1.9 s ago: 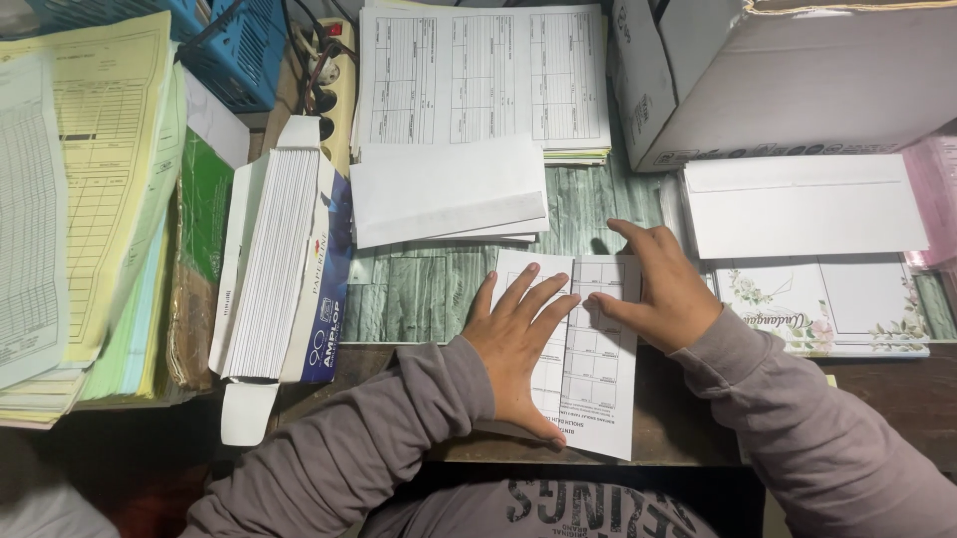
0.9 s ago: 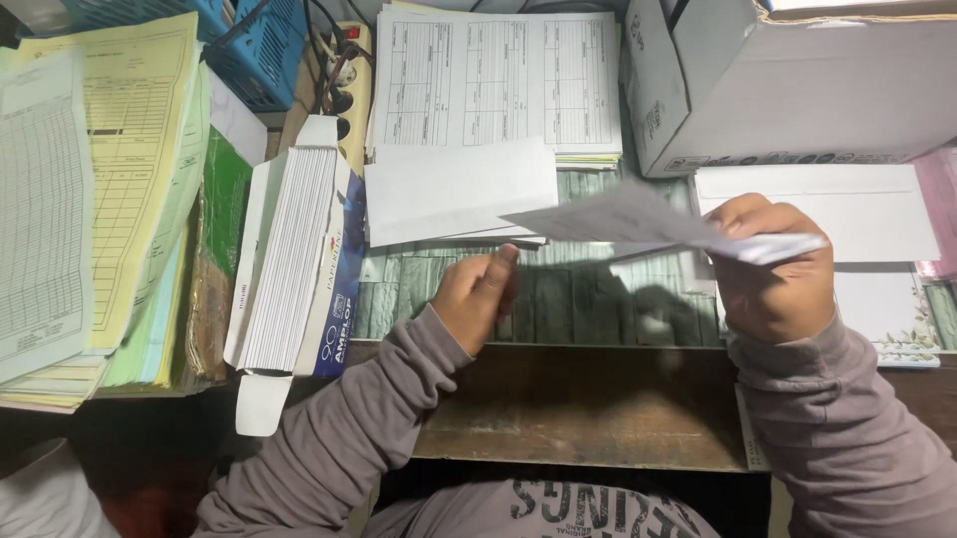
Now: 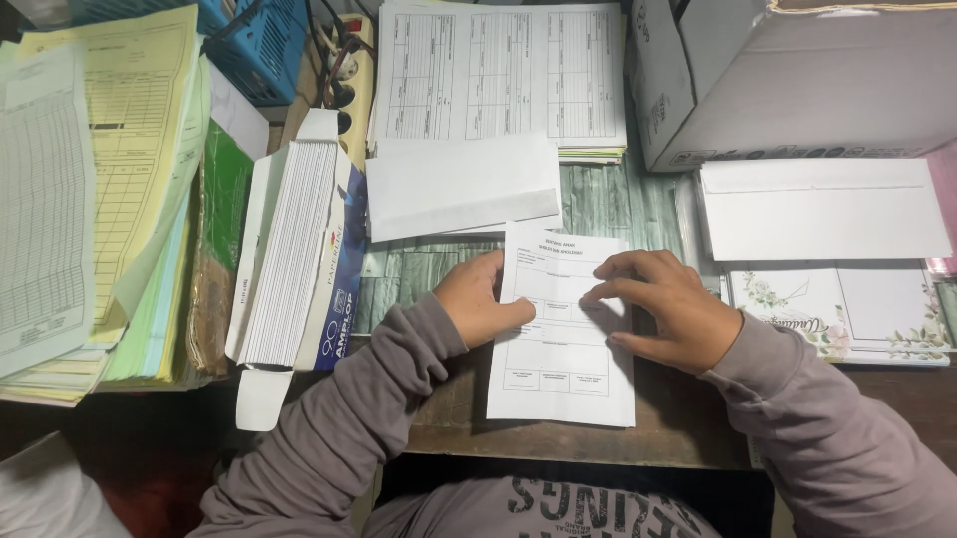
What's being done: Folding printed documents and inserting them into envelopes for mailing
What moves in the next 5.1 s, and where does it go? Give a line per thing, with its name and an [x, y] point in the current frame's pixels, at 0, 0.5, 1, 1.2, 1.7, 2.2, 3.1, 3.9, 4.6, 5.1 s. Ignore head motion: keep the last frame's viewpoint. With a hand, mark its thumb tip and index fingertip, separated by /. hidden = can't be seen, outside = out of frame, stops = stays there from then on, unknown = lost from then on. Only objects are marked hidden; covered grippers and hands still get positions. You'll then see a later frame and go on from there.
folded printed form with boxes: [564, 326] [589, 329] [595, 332] [592, 332] [598, 332] [597, 339] [588, 341] [613, 406] stops
white envelope: [824, 209] [824, 209] [824, 209] [824, 209] [824, 209] [822, 198] [747, 208] [580, 278] stops
left hand: [534, 300]/[527, 281] [556, 321]/[566, 305] [571, 394]/[578, 287] [572, 423]/[581, 268] [571, 433]/[589, 274] [568, 429]/[604, 308] [588, 393]/[603, 301] [577, 278]/[575, 286] [538, 267]/[500, 186] [582, 335]/[508, 188]
right hand: [614, 338]/[587, 302] [610, 340]/[598, 308] [616, 288]/[616, 258] [595, 342]/[586, 269] [623, 316]/[616, 255] [787, 261]/[779, 243] [758, 251]/[789, 264] [604, 304]/[605, 224] [584, 296]/[582, 265] [581, 311]/[582, 294]

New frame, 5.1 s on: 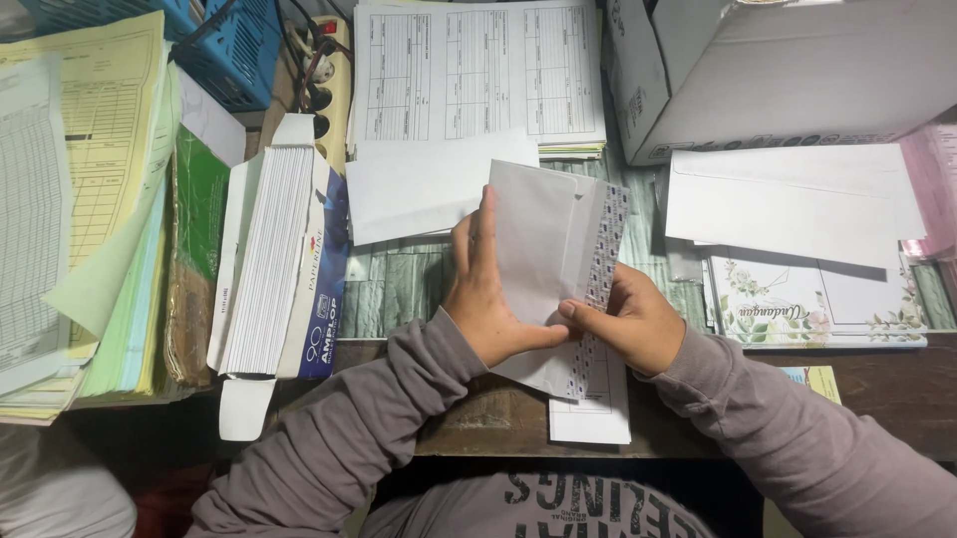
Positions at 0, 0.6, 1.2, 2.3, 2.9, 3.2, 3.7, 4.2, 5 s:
folded printed form with boxes: [592, 407] [592, 407] [594, 354] [597, 379] [577, 391] [608, 253] [590, 249] [598, 242] [584, 277]
white envelope: [547, 276] [549, 276] [518, 264] [510, 253] [504, 250] [489, 242] [490, 238] [503, 238] [504, 250]
left hand: [565, 332]/[485, 188] [562, 324]/[484, 182] [503, 277]/[473, 186] [498, 261]/[454, 175] [497, 258]/[444, 178] [495, 252]/[431, 178] [502, 253]/[436, 175] [518, 257]/[450, 176] [530, 273]/[458, 185]
right hand: [564, 309]/[565, 291] [565, 307]/[562, 280] [583, 335]/[588, 241] [624, 303]/[610, 250] [658, 296]/[647, 292] [709, 205]/[725, 178] [661, 251]/[697, 154] [636, 243]/[663, 205] [619, 263]/[655, 177]

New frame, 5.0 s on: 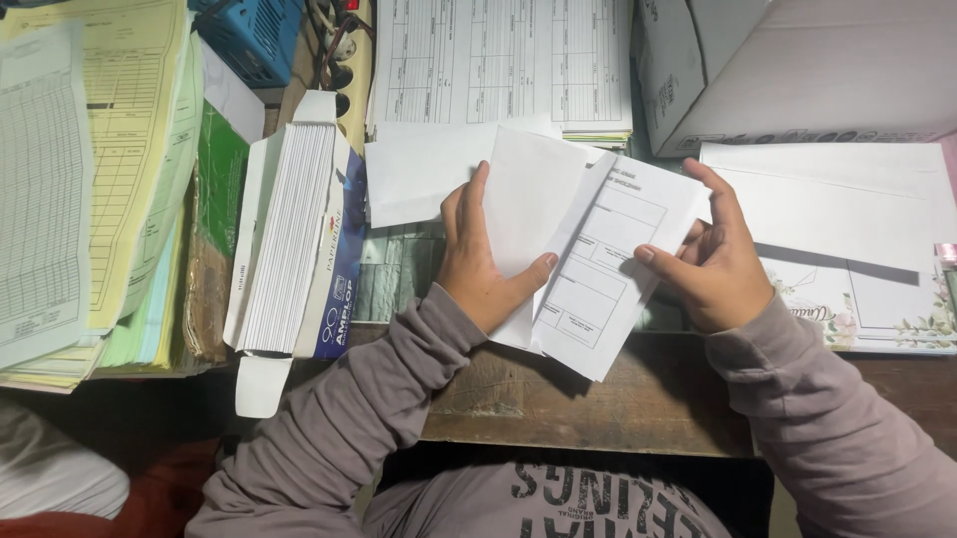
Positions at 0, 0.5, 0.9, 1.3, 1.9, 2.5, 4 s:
white envelope: [531, 236] [542, 236] [556, 253] [554, 254] [570, 271] [565, 258] [461, 165]
left hand: [551, 262]/[482, 169] [564, 266]/[491, 164] [581, 295]/[505, 171] [529, 247]/[499, 174] [570, 278]/[542, 194] [548, 254]/[506, 187] [433, 204]/[434, 189]
right hand: [644, 255]/[685, 168] [619, 260]/[634, 200] [627, 276]/[626, 203] [631, 272]/[659, 189] [611, 283]/[612, 226] [648, 237]/[666, 200] [597, 270]/[579, 209]

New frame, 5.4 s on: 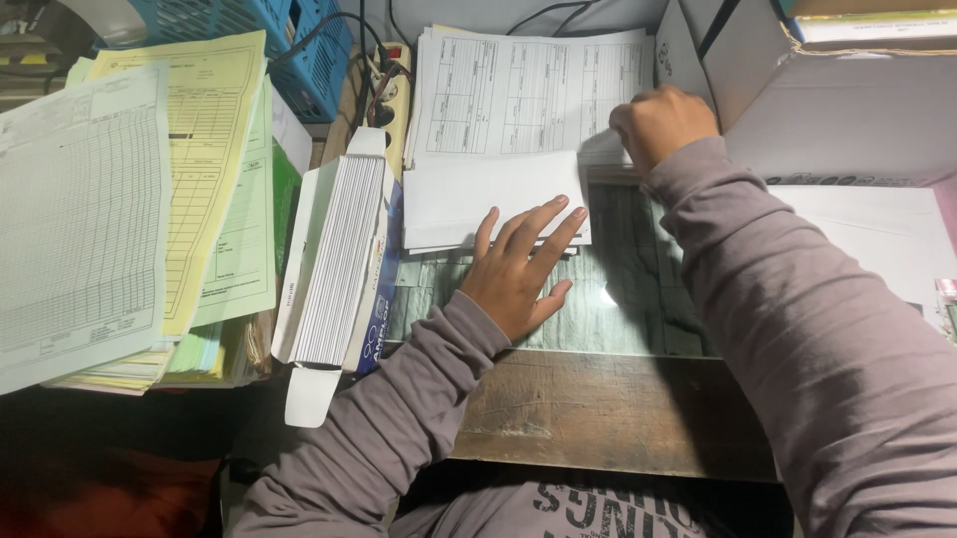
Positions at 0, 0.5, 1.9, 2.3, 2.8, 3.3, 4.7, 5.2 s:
long printed sheet with three tables: [528, 97] [527, 96] [588, 238] [664, 237] [633, 316] [619, 347] [653, 258] [703, 337]
left hand: [567, 283]/[579, 216] [553, 277]/[550, 214] [492, 267]/[536, 257] [508, 257]/[483, 200] [480, 252]/[457, 160] [548, 309]/[537, 267] [494, 235]/[499, 251] [540, 288]/[532, 251]
right hand: [627, 115]/[634, 139] [592, 176]/[584, 114] [680, 287]/[675, 268] [796, 266]/[809, 244] [758, 303]/[772, 264] [717, 327]/[705, 272] [820, 330]/[829, 300] outside/[862, 247]

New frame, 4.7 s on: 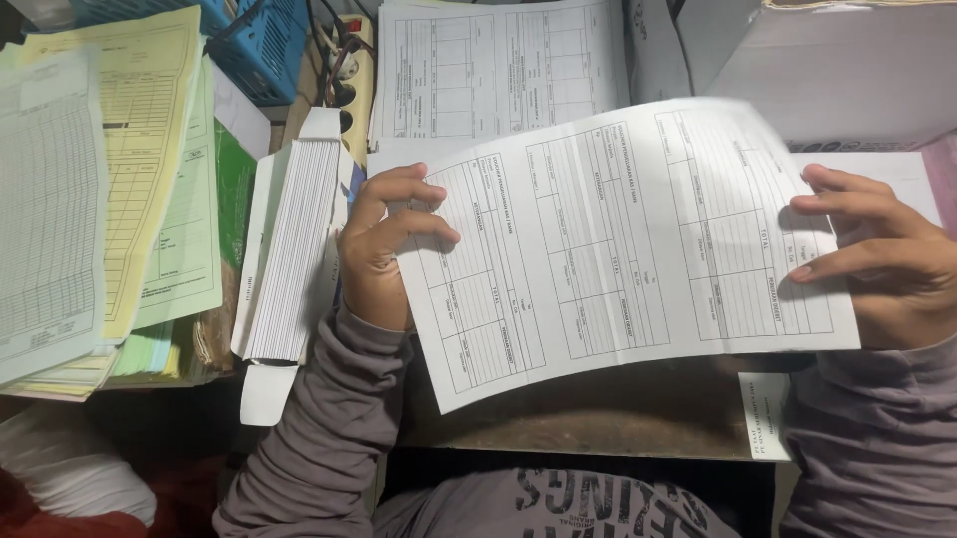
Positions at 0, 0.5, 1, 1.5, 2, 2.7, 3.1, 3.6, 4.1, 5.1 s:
long printed sheet with three tables: [613, 242] [662, 325] [606, 341] [598, 341] [553, 334] [544, 325] stops
left hand: [447, 223]/[451, 240] [499, 276]/[489, 238] [503, 353]/[489, 300] [569, 390]/[576, 317] [554, 376]/[575, 300] [586, 371]/[571, 274] [593, 383]/[572, 268] [595, 383]/[573, 263] [596, 390]/[573, 270] [600, 393]/[573, 272]
right hand: [794, 310]/[802, 279] outside/[836, 223] [716, 302]/[715, 279] [701, 286]/[714, 276] [638, 348]/[617, 307] [611, 318]/[609, 274] [623, 322]/[620, 279] [648, 409]/[653, 392] [625, 298]/[642, 232] [609, 306]/[606, 258]

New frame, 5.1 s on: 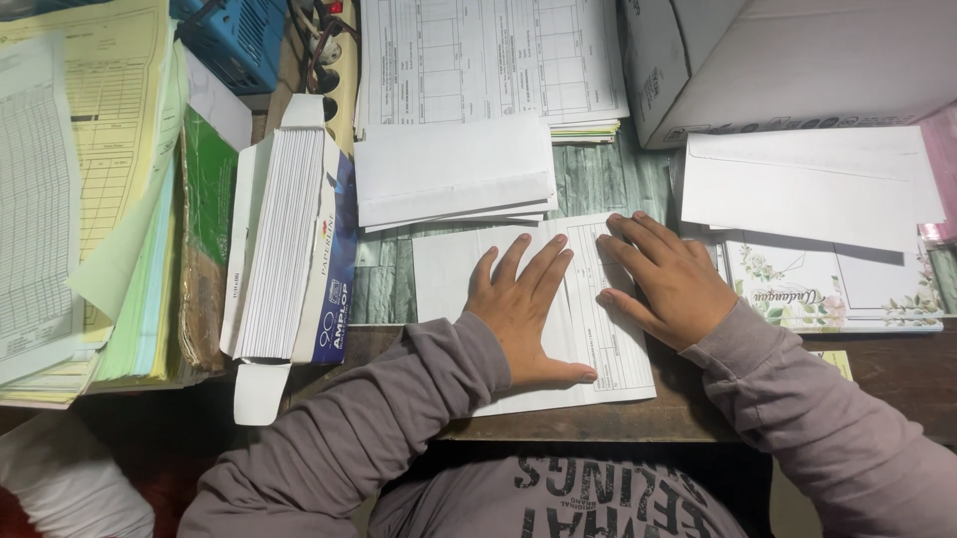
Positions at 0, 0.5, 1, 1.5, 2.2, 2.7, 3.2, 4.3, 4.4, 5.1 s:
right hand: [604, 291]/[600, 242] [587, 336]/[577, 270] [608, 332]/[613, 274] [598, 286]/[603, 227] [593, 279]/[617, 215] [608, 325]/[623, 257] [656, 417]/[652, 371] [626, 424]/[639, 332] [629, 431]/[644, 341] [641, 451]/[647, 359]

